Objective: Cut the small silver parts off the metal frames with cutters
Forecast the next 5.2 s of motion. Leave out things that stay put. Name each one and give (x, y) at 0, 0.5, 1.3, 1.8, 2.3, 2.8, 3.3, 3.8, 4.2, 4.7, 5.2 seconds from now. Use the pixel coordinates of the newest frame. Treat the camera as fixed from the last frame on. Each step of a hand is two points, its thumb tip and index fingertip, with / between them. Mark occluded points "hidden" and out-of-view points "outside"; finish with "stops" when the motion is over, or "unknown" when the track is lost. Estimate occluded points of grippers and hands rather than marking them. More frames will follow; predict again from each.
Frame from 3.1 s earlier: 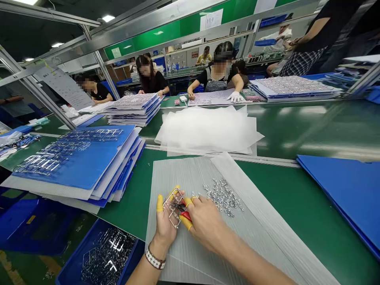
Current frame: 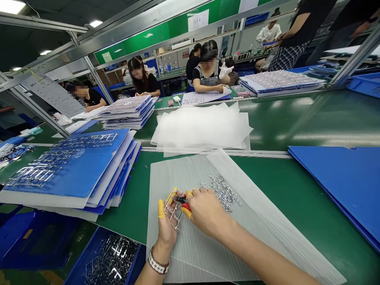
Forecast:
red-handled cutters: (185, 204) (191, 207) (188, 209) (181, 217) (185, 214) (195, 198) (189, 205) (184, 213) (184, 213) (188, 207) (187, 206)
silver metal frame: (173, 209) (171, 207) (169, 207) (168, 205) (167, 203) (176, 214) (180, 219) (175, 213) stops
left hand: (162, 198)/(175, 191) (155, 195)/(173, 188) (154, 195)/(171, 187) (152, 195)/(168, 187) (153, 194)/(164, 184) (148, 201)/(161, 190) (172, 195)/(186, 196) (162, 195)/(177, 190) (163, 197)/(176, 190) (159, 196)/(176, 190) (160, 196)/(176, 190)
right hand: (185, 205)/(191, 202) (192, 208)/(197, 205) (189, 210)/(194, 208) (181, 219)/(187, 213) (185, 214)/(188, 209) (188, 208)/(190, 203) (190, 207)/(189, 201) (180, 215)/(186, 204) (180, 216)/(188, 210) (186, 209)/(192, 205) (185, 207)/(192, 204)

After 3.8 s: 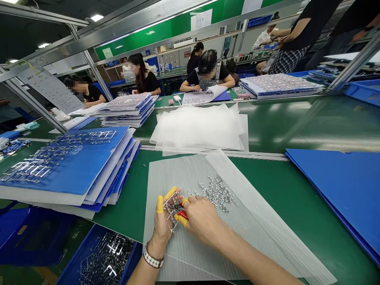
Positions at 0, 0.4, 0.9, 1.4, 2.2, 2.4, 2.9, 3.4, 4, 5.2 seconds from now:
red-handled cutters: (182, 212) (181, 212) (185, 206) (185, 205) (184, 205) (184, 204) (184, 209) (182, 212) (182, 212) (177, 218)
silver metal frame: (173, 211) (172, 211) (172, 212) (173, 212) (173, 212) (172, 211) (168, 210) (166, 210) stops
left hand: (160, 194)/(176, 189) (162, 196)/(175, 189) (157, 194)/(175, 189) (158, 195)/(175, 189) (160, 196)/(176, 189) (159, 195)/(177, 189) (152, 195)/(169, 188) (150, 196)/(167, 187) (152, 198)/(168, 188) (149, 198)/(162, 185)
right hand: (178, 214)/(183, 203) (178, 215)/(186, 209) (184, 208)/(190, 204) (183, 206)/(190, 203) (183, 206)/(189, 203) (183, 206)/(190, 204) (184, 210)/(189, 207) (182, 213)/(188, 208) (182, 214)/(188, 210) (175, 221)/(181, 213)

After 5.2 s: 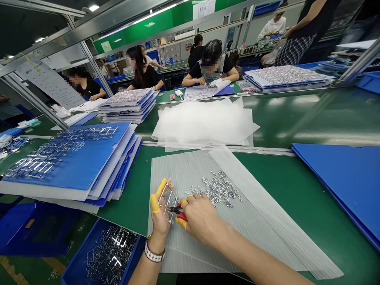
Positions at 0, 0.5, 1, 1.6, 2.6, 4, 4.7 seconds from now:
red-handled cutters: (180, 213) (192, 204) (178, 202) (178, 202) (181, 197) (194, 194) (200, 205)
silver metal frame: (169, 203) (137, 216) hidden hidden hidden hidden hidden
small silver part: hidden hidden hidden hidden (172, 205) (188, 197) (191, 202)
left hand: (152, 193)/(165, 181) (114, 210)/(132, 191) unknown
right hand: (179, 216)/(185, 208) (192, 205)/(194, 203) (185, 204)/(178, 202) (182, 202)/(180, 200) (186, 201)/(178, 196) (197, 192)/(191, 189) (204, 199)/(195, 198)

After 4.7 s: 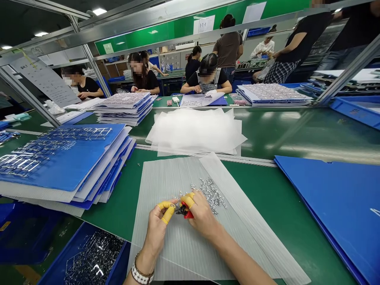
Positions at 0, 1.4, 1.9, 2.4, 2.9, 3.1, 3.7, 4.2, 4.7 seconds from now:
red-handled cutters: (186, 211) (202, 203) (200, 201) (200, 200) (184, 202) (161, 205) (168, 200) (160, 206) (178, 205)
small silver part: (177, 207) (186, 198) (187, 196) (187, 195) hidden hidden hidden hidden hidden
left hand: (173, 207)/(175, 203) (183, 200)/(183, 198) (186, 196)/(184, 195) (185, 196)/(184, 195) (153, 197)/(155, 192) (148, 202)/(152, 196) (151, 205)/(156, 203) (146, 203)/(151, 202) (163, 205)/(160, 206)
right hand: (190, 205)/(181, 203) (190, 200)/(193, 197) (189, 198)/(192, 194) (189, 197)/(191, 193) (183, 204)/(181, 199) (166, 208)/(163, 205) (169, 204)/(167, 200) (167, 208)/(162, 205) (181, 208)/(177, 203)

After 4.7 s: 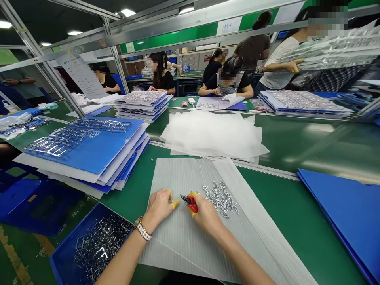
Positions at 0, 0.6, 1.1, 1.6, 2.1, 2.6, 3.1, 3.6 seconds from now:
red-handled cutters: (191, 203) (185, 218) (184, 222) (204, 199) (215, 197) (219, 199) (251, 212) (276, 209)
left hand: (175, 201)/(172, 201) (169, 194)/(168, 195) (171, 195)/(170, 193) (180, 193)/(177, 192) (200, 197)/(196, 195) (206, 196)/(203, 194) (161, 196)/(159, 189) (171, 187)/(169, 186)
right hand: (193, 206)/(189, 201) (196, 219)/(187, 214) (195, 220)/(188, 218) (195, 203)/(193, 197) (204, 195)/(205, 189) (209, 196)/(210, 189) (252, 214)/(251, 204) (274, 211)/(270, 206)

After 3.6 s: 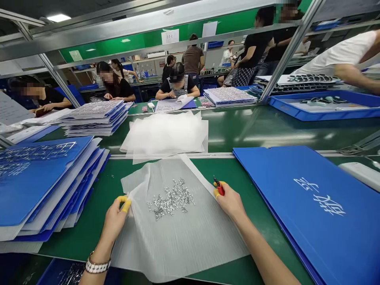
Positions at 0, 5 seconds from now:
translucent foam sheet: (175, 215) (186, 211)
left hand: (129, 202)/(129, 201) (134, 189)/(134, 177)

